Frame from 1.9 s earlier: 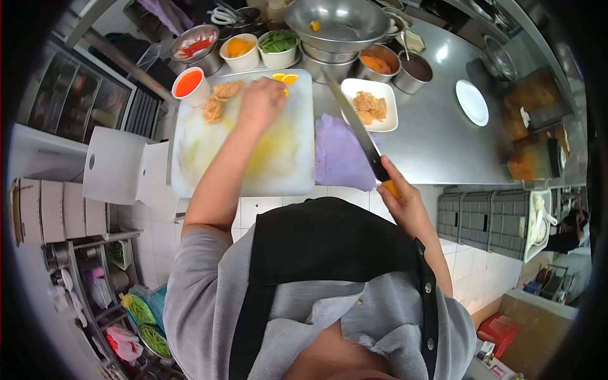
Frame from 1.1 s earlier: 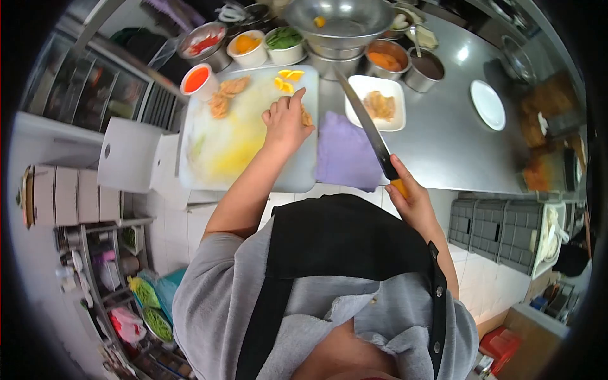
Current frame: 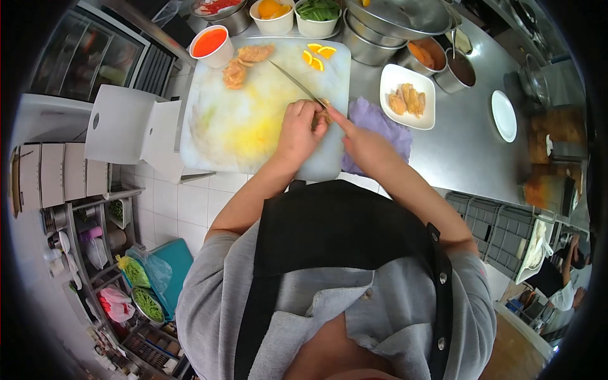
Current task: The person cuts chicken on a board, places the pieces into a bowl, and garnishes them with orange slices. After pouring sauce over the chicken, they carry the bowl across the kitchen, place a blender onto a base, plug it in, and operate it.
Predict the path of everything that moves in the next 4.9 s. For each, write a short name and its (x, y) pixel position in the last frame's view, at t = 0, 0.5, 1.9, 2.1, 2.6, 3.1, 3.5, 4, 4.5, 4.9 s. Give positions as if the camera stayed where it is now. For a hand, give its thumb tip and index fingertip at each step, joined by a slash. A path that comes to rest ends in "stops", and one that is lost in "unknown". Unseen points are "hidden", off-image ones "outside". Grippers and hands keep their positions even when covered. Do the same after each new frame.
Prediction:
long knife with yellow handle: (315, 99) (386, 124) (404, 139) (358, 136) (342, 129) (335, 121) (314, 104) (401, 136) (462, 151) (449, 152)
piece of cooked chicken: (263, 52) (263, 52) (329, 119) (325, 121) (326, 121) (329, 122) (327, 121) (329, 117) (411, 98) hidden
left hand: (321, 119)/(318, 110) (333, 118)/(332, 93) (327, 129)/(324, 107) (317, 134)/(305, 115) (320, 127)/(317, 118) (321, 126)/(322, 117) (322, 128)/(320, 116) (333, 125)/(331, 108) (412, 108)/(409, 87) (302, 56)/(299, 36)
right hand: (346, 144)/(332, 113) (399, 175)/(404, 139) (416, 188)/(423, 156) (384, 181)/(380, 150) (381, 177)/(367, 145) (372, 167)/(357, 132) (346, 146)/(330, 115) (414, 187)/(421, 153) (456, 199)/(473, 173) (448, 201)/(464, 174)

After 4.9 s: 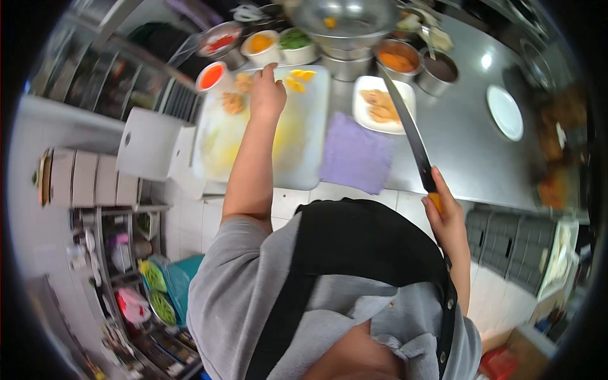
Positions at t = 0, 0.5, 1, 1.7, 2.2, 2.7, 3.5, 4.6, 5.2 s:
long knife with yellow handle: (416, 147) (350, 145) (324, 146) (328, 150) (320, 144) (291, 141) (268, 112) (272, 118) (272, 115)
piece of cooked chicken: (244, 82) (256, 91) (280, 124) (280, 124) (276, 124) (272, 125) (273, 119) stops
left hand: (278, 82)/(274, 66) (260, 94)/(257, 78) (282, 140)/(273, 114) (268, 110)/(263, 112) (279, 130)/(260, 117) (275, 133)/(257, 117) (277, 131)/(264, 118) (276, 130)/(266, 116) (284, 136)/(263, 107)
right hand: (424, 201)/(435, 168) (372, 195)/(373, 160) (346, 190)/(343, 155) (347, 191)/(346, 158) (339, 182)/(335, 150) (322, 175)/(304, 146) (294, 141)/(277, 116) (298, 152)/(282, 122) (294, 141)/(280, 112)

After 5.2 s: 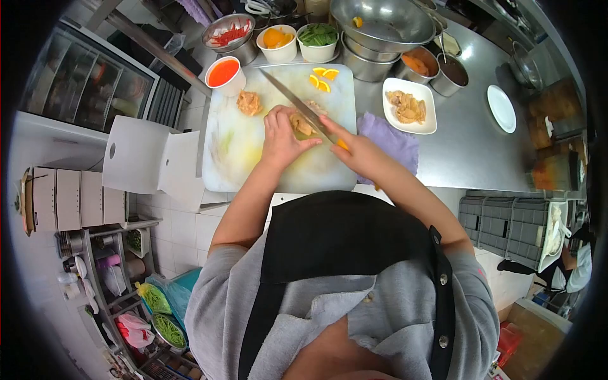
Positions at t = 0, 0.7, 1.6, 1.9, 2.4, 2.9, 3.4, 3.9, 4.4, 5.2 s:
long knife with yellow handle: (311, 117) (372, 155) (441, 152) (390, 143) (340, 147) (314, 140) (306, 137) (297, 136) (303, 133) (296, 144)
piece of cooked chicken: (306, 120) (326, 116) hidden hidden hidden hidden hidden hidden hidden hidden
piece of cooked chicken: (250, 103) (250, 103) (250, 103) (251, 100) (295, 133) stops
left hand: (315, 138)/(293, 107) (324, 134)/(324, 99) (369, 102)/(372, 86) (263, 106)/(241, 89) (303, 148)/(280, 128) (302, 144)/(288, 135) (304, 145)/(288, 137) (295, 145)/(287, 137) (288, 150)/(282, 143) (288, 150)/(284, 147)
right hand: (334, 145)/(322, 114) (384, 170)/(373, 141) (448, 197)/(454, 163) (412, 192)/(410, 157) (366, 184)/(357, 150) (347, 175)/(331, 145) (343, 173)/(323, 146) (344, 172)/(313, 143) (327, 159)/(311, 131) (327, 174)/(309, 143)

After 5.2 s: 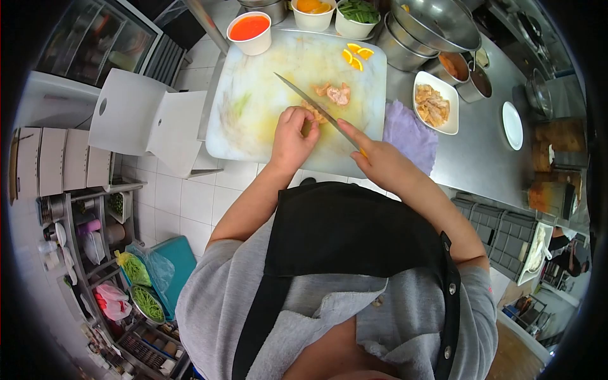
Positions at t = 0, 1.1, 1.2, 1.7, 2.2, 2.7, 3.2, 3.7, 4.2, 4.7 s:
long knife with yellow handle: (328, 118) (346, 95) (345, 97) (340, 93) (389, 126) (373, 129) (440, 148) (474, 158) (478, 153) (428, 154)
piece of cooked chicken: (326, 103) (326, 102) (326, 102) (326, 102) (326, 102) (332, 100) (412, 97) (445, 107) hidden hidden
left hand: (313, 123)/(309, 119) (340, 43)/(336, 32) (339, 43)/(334, 32) (335, 49)/(329, 40) (322, 103)/(299, 72) (333, 122)/(320, 72) (408, 111)/(412, 73) (446, 126)/(452, 91) (450, 128)/(452, 102) (309, 76)/(310, 69)
right hand: (357, 156)/(343, 120) (371, 126)/(359, 99) (370, 128)/(356, 99) (364, 123)/(350, 98) (404, 147)/(397, 121) (387, 143)/(376, 120) (447, 165)/(443, 138) (475, 175)/(478, 155) (479, 174)/(483, 152) (441, 174)/(436, 151)

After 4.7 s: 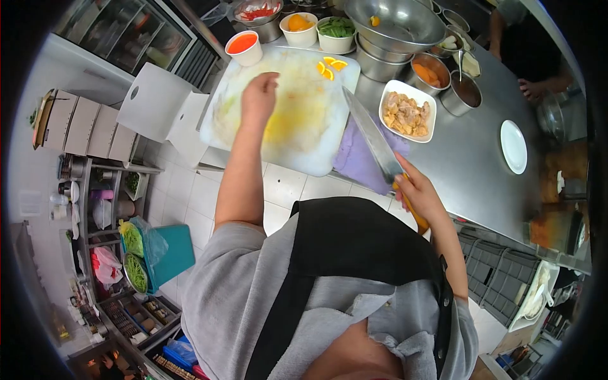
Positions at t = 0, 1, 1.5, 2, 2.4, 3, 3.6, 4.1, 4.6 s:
long knife with yellow handle: (384, 157) (313, 163) (295, 137) (343, 156) (319, 166) (271, 157) (235, 192) (340, 163) (332, 195)
white square bowl: (408, 111) (408, 111) (406, 108) (259, 106) (217, 187) (242, 168) (222, 190) (229, 160) (229, 127)
left hand: (273, 82)/(277, 77) (372, 108)/(368, 115) (385, 115)/(384, 127) (228, 132)/(237, 126) (202, 205)/(207, 202) (228, 184)/(231, 181) (212, 208)/(213, 203) (210, 183)/(217, 178) (210, 149)/(217, 147)
right hand: (397, 179)/(395, 155) (318, 174)/(317, 154) (320, 172)/(320, 179) (349, 176)/(353, 154) (318, 186)/(328, 163) (271, 177)/(277, 156) (256, 211)/(240, 192) (358, 222)/(360, 191) (355, 252)/(350, 224)

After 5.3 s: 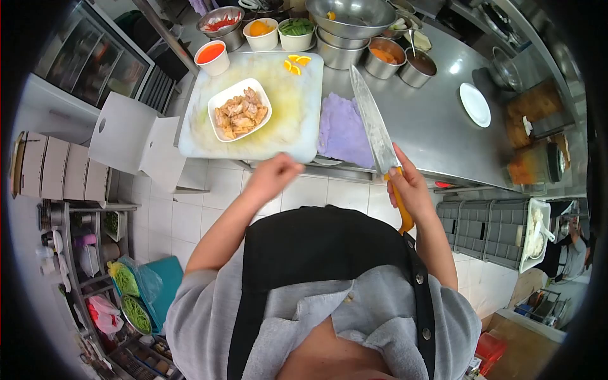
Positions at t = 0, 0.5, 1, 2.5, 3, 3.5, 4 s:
long knife with yellow handle: (382, 147) (400, 128) (348, 103) (364, 84) (366, 79) stops
white square bowl: (239, 110) (239, 110) (239, 110) (239, 110) (236, 114) (170, 125) (141, 135)
purple cloth: (345, 130) (356, 121) (365, 136) (355, 104) (351, 108) (245, 64) (238, 96)
left hand: (299, 164)/(291, 170) (361, 131)/(354, 122) (367, 128)/(353, 114) (217, 135)/(222, 144) (218, 135)/(223, 132) (154, 154)/(162, 149) (133, 164)/(141, 159)
right hand: (390, 173)/(391, 147) (411, 160)/(415, 133) (378, 168)/(380, 135) (391, 101)/(380, 86) (350, 117)/(351, 102) (256, 63)/(245, 55) (222, 122)/(215, 122)

